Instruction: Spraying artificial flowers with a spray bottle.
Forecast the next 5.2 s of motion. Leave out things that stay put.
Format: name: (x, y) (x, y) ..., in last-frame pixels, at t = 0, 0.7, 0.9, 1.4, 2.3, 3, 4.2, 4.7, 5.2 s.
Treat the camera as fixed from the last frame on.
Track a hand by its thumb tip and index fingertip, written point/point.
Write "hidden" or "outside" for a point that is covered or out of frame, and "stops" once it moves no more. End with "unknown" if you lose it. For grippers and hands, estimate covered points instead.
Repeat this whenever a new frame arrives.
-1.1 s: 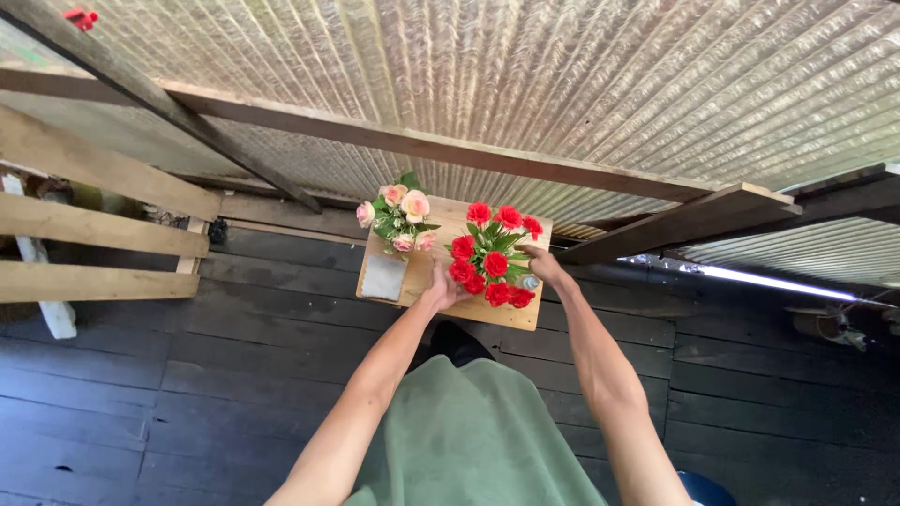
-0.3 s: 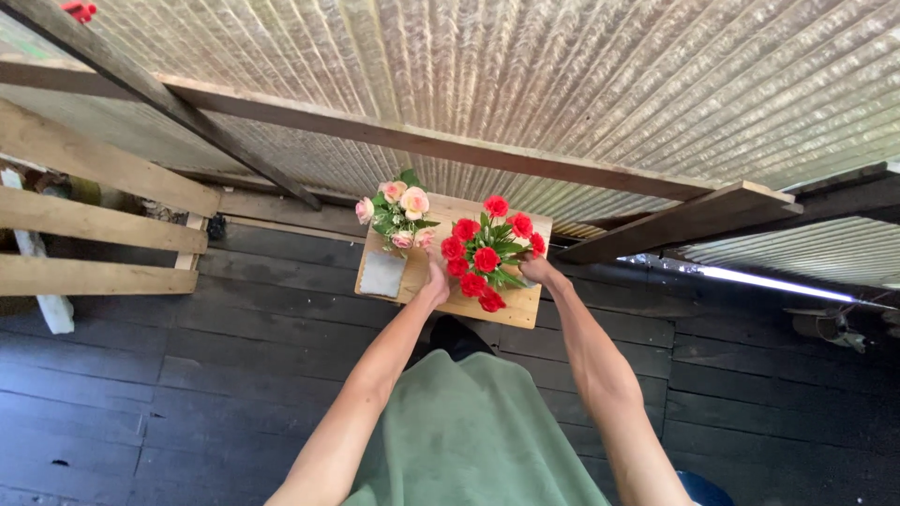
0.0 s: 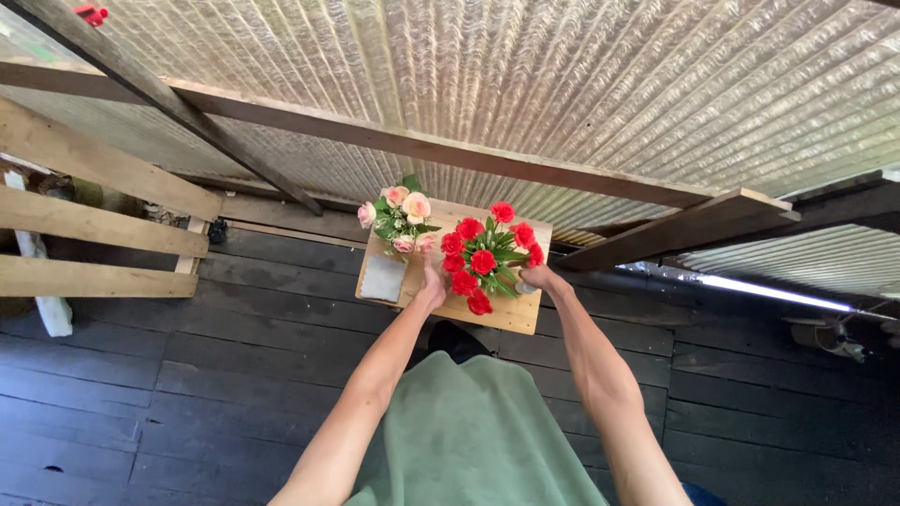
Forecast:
small white spray bottle: (525, 287) (525, 287) (525, 287) (525, 287) (534, 284) (537, 303) (525, 288) (517, 291) (548, 269)
left hand: (421, 247)/(450, 252) (434, 253)/(454, 259) (433, 252)/(456, 260) (431, 249)/(456, 260) (432, 277)/(435, 270) (450, 286)/(453, 274) (446, 279)/(450, 264) (443, 278)/(450, 261) (433, 264)/(438, 252)
right hand: (514, 279)/(513, 273) (512, 265)/(507, 259) (584, 265)/(572, 258) (512, 263)/(504, 256) (528, 297)/(530, 267) (536, 287)/(542, 294) (511, 249)/(510, 275) (499, 253)/(500, 282) (538, 221)/(530, 254)

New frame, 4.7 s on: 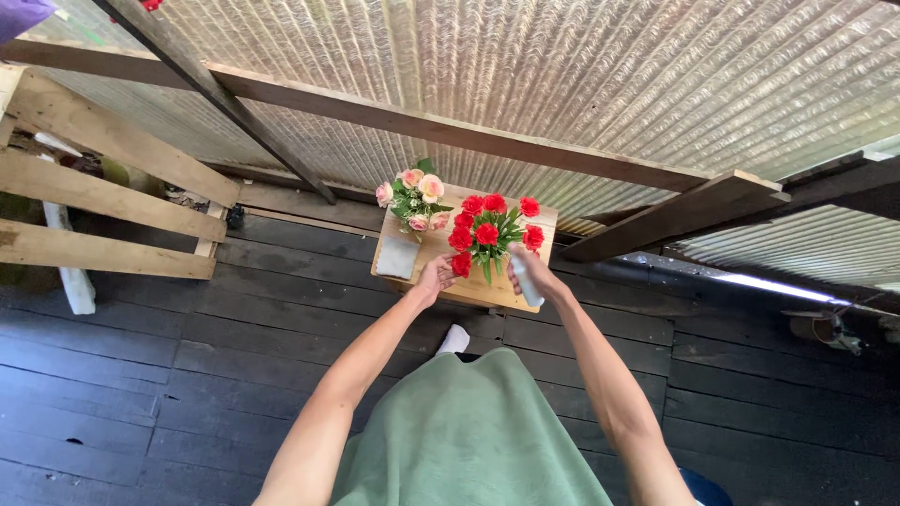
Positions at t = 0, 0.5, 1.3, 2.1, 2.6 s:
small white spray bottle: (526, 280) (556, 259) (557, 258) (555, 265) (551, 239)
left hand: (451, 268)/(457, 252) (441, 254)/(446, 242) (428, 235)/(434, 229) (431, 228)/(436, 220) (436, 228)/(441, 220)
right hand: (507, 243)/(509, 272) (548, 212)/(538, 245) (536, 217)/(534, 242) (520, 228)/(529, 257) (548, 193)/(533, 221)

